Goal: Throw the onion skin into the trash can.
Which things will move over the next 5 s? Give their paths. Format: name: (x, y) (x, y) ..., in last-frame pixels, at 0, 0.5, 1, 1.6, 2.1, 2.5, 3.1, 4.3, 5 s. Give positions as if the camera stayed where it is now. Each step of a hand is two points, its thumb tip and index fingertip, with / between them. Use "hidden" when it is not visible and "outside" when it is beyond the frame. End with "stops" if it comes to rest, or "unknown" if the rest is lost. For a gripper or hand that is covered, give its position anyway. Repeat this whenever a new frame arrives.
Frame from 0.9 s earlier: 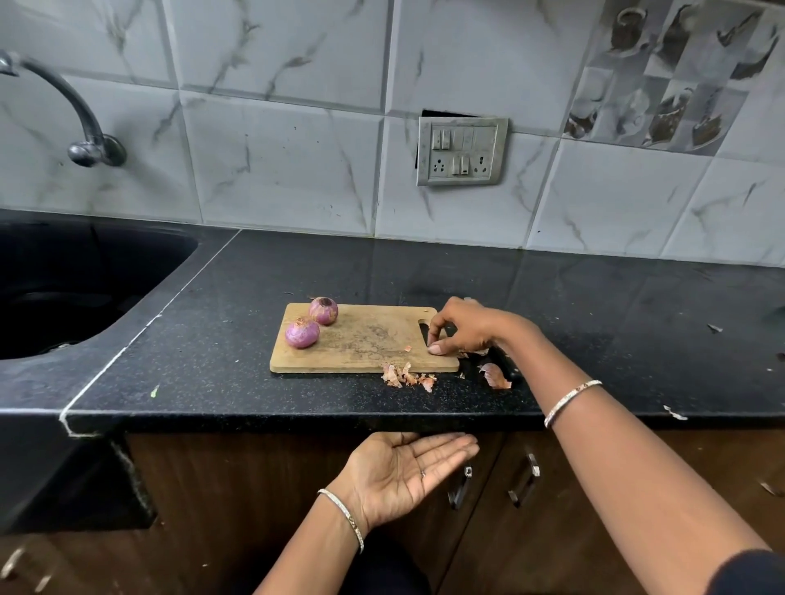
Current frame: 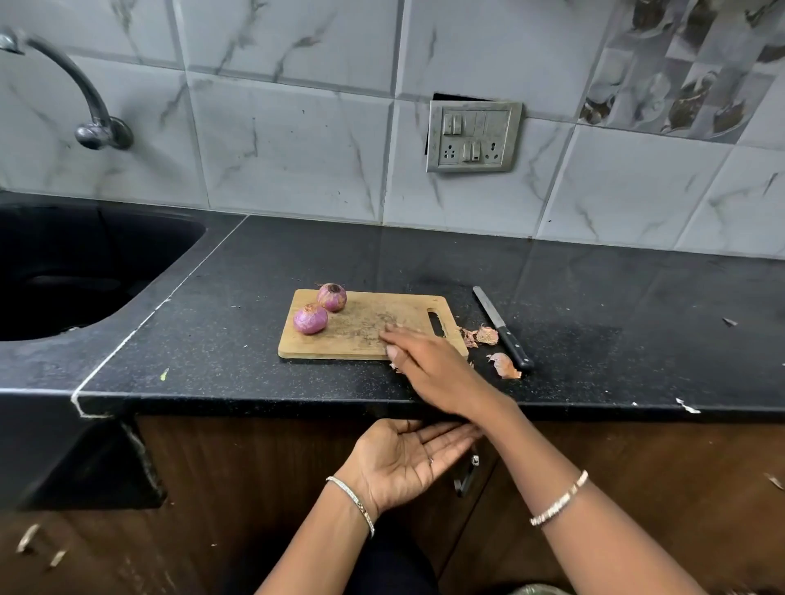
onion skins: (488, 347) (405, 382) (407, 389) (421, 383) (414, 387) (404, 401) (390, 436) (423, 448) (424, 434)
left hand: (425, 426)/(469, 441) (424, 422)/(466, 432) (436, 420)/(484, 434) (449, 426)/(501, 446) (470, 417)/(513, 437) (425, 426)/(464, 434) (412, 417)/(437, 415) (437, 434)/(476, 440) (456, 426)/(482, 431)
right hand: (390, 349)/(382, 330) (428, 370)/(397, 363) (413, 376)/(410, 372) (469, 339)/(465, 344) (432, 371)/(422, 375) (404, 351)/(408, 364) (394, 398)/(391, 393) (458, 311)/(456, 300) (433, 409)/(430, 384)

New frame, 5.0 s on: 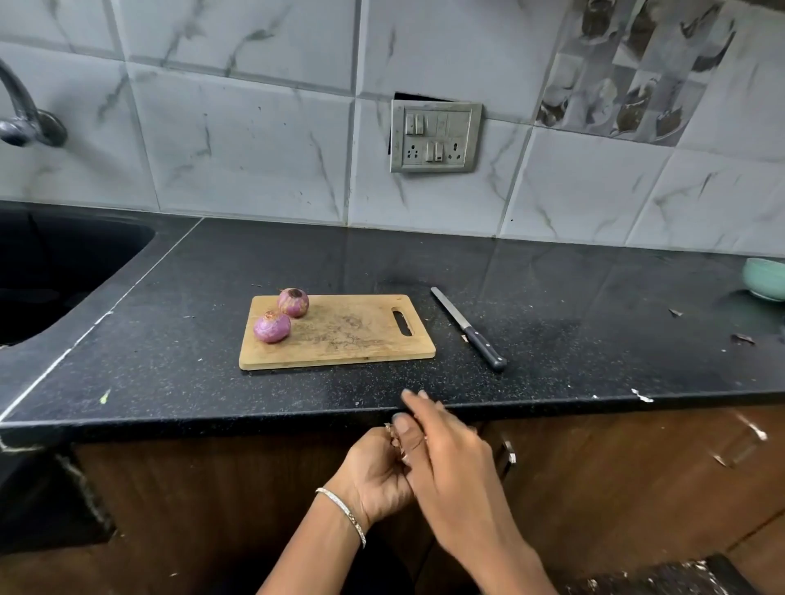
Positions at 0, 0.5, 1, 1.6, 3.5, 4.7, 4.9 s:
onion skins: (395, 439) (408, 452) (396, 450) (371, 445) hidden outside outside
knife with dark handle: (469, 329) (455, 313) (469, 326) stops
left hand: (426, 430)/(453, 433) (420, 440)/(459, 446) (415, 436)/(435, 433) (391, 436)/(418, 434) outside (494, 476)/(515, 485) (453, 434)/(476, 439)
right hand: (400, 417)/(398, 390) (467, 349)/(453, 328) (426, 398)/(402, 366) (381, 439)/(355, 422) outside/(560, 582) (545, 480)/(531, 470) (497, 438)/(480, 427)

